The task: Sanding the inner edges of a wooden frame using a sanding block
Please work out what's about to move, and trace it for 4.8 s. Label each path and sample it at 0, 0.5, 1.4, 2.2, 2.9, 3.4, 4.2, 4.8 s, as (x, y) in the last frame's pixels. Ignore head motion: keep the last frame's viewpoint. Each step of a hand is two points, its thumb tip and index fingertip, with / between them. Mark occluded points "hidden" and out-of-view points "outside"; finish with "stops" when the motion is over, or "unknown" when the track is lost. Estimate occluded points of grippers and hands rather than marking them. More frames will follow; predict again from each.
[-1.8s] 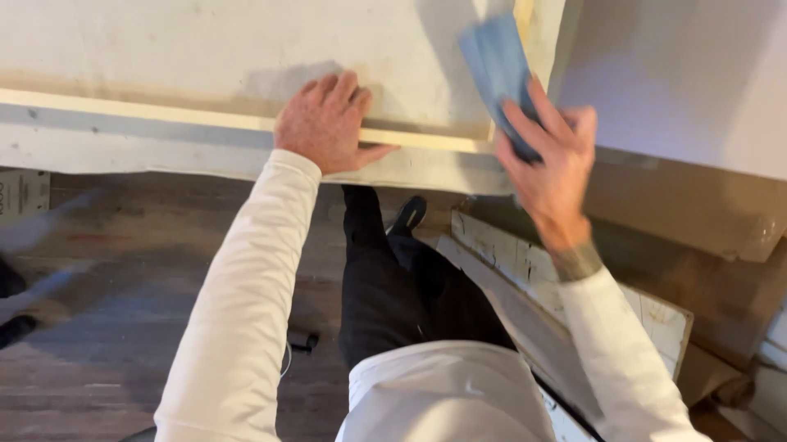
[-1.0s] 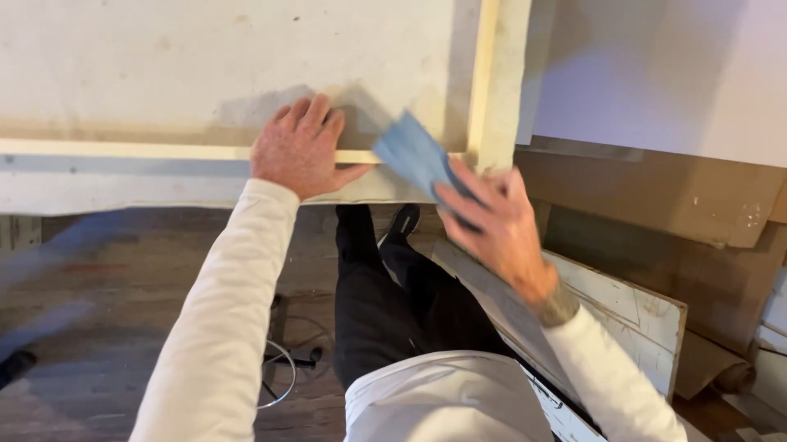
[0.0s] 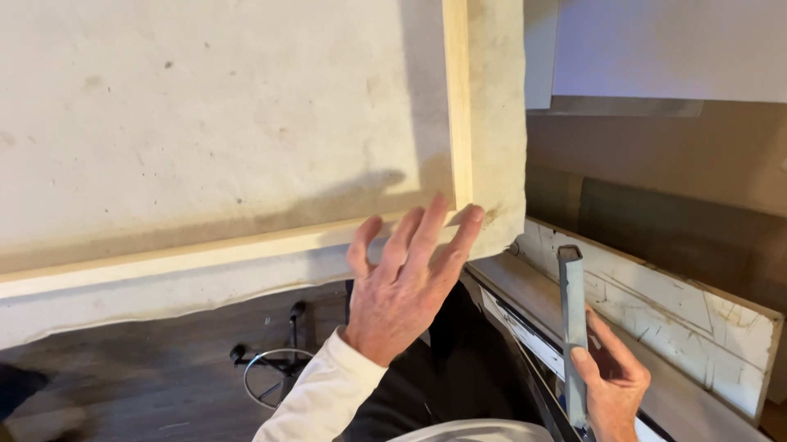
blue sanding block: (574, 336) (575, 336) (452, 225) (480, 198) (666, 305) (615, 328) (611, 334) (626, 361)
left hand: (458, 238)/(465, 210) (480, 270)/(494, 245) (328, 255)/(315, 231) (327, 245)/(313, 230) (394, 256)/(398, 223) (487, 285)/(501, 258) (436, 259)/(468, 233) (447, 266)/(466, 240)
right hand: (574, 351)/(594, 315) (586, 350)/(594, 315) (474, 268)/(456, 250) (485, 252)/(465, 232) (644, 323)/(675, 291) (626, 346)/(638, 301) (646, 351)/(607, 312) (673, 364)/(610, 294)

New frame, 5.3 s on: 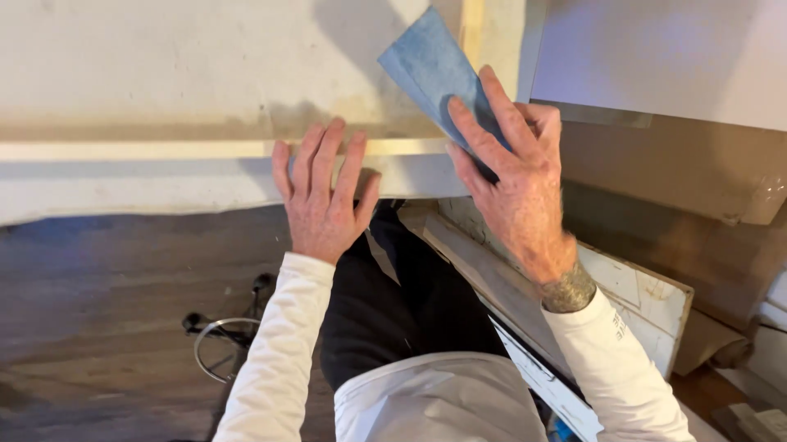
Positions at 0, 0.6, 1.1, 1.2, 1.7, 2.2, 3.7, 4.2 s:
blue sanding block: (449, 98) (440, 91) (479, 103) (435, 96) (480, 106) (424, 132) (448, 81) (468, 128)
left hand: (376, 167)/(359, 135) (362, 169)/(358, 137) stops
right hand: (447, 149)/(456, 110) (467, 176)/(454, 116) (465, 146)/(470, 109) (448, 142)/(451, 104) (462, 149)/(471, 111) (433, 163)/(436, 128) (467, 149)/(460, 100) (462, 166)/(468, 127)

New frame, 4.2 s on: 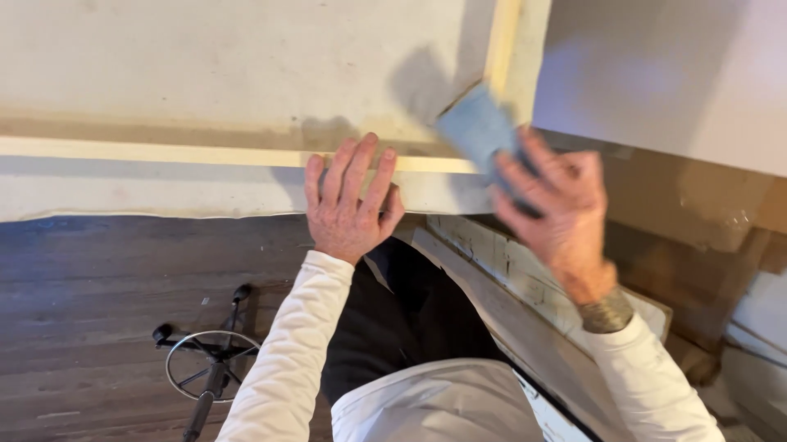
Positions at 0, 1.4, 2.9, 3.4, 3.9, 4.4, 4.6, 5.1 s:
blue sanding block: (496, 150) (491, 103) (477, 159) (476, 108) (482, 147) (476, 105) (505, 117) (455, 142)
right hand: (486, 184)/(497, 149) (483, 150)/(494, 122) (469, 193)/(482, 158) (475, 150)/(490, 117) (470, 177)/(485, 141) (471, 148)/(488, 114) (484, 153)/(500, 119) (459, 179)/(473, 139)

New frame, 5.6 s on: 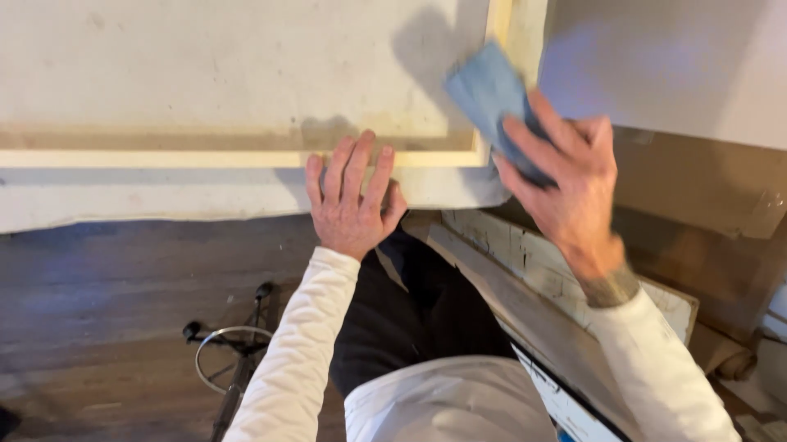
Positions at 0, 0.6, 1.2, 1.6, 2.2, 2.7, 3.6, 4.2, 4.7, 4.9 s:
blue sanding block: (507, 117) (496, 132) (469, 147) (511, 154) (578, 255) (568, 258) (576, 269) (556, 33) outside outside
left hand: (392, 181)/(384, 145) (389, 179)/(389, 147) (392, 180)/(388, 148) (395, 180)/(393, 148) (438, 203)/(424, 171) (520, 218)/(512, 173) (457, 183)/(461, 157) (454, 182)/(431, 141) (454, 174)/(441, 126) (449, 182)/(435, 132)
right hand: (487, 160)/(501, 121) (488, 166)/(498, 133) (469, 178)/(475, 148) (505, 189)/(517, 153) (569, 261)/(597, 238) (560, 265)/(585, 244) (577, 273)/(590, 246) (530, 87)/(560, 20) outside outside

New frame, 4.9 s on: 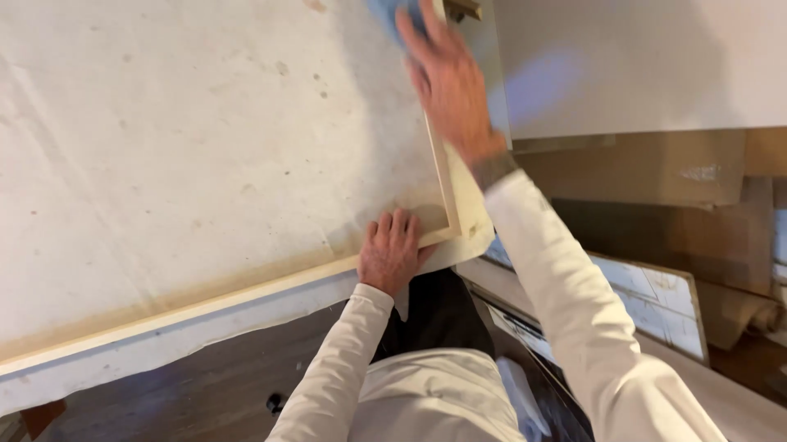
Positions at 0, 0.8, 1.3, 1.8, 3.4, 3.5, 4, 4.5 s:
blue sanding block: (409, 20) (437, 188) (429, 160) (418, 118) outside (419, 113) (402, 46) hidden
right hand: (410, 67)/(397, 26) (438, 202)/(427, 175) (435, 175)/(418, 146) (423, 129)/(416, 102) (409, 106)/(408, 60) (416, 138)/(413, 96) (416, 105)/(405, 82) unknown

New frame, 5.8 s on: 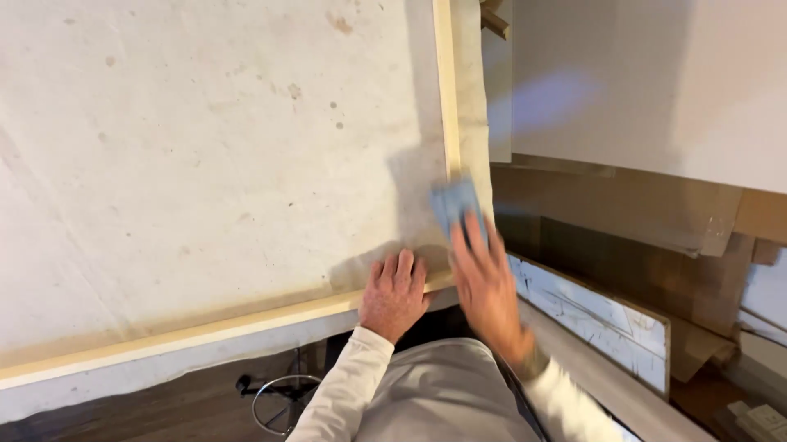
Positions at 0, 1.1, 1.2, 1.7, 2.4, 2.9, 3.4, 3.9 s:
blue sanding block: (464, 225) (465, 241) (464, 251) (472, 262) (452, 99) (451, 45) (440, 14) (442, 35)
right hand: (465, 253)/(455, 215) (464, 265)/(455, 244) (468, 270)/(457, 248) (476, 279)/(464, 259) (468, 140)/(450, 92) (447, 80)/(438, 28) (451, 60)/outside (445, 74)/(431, 19)

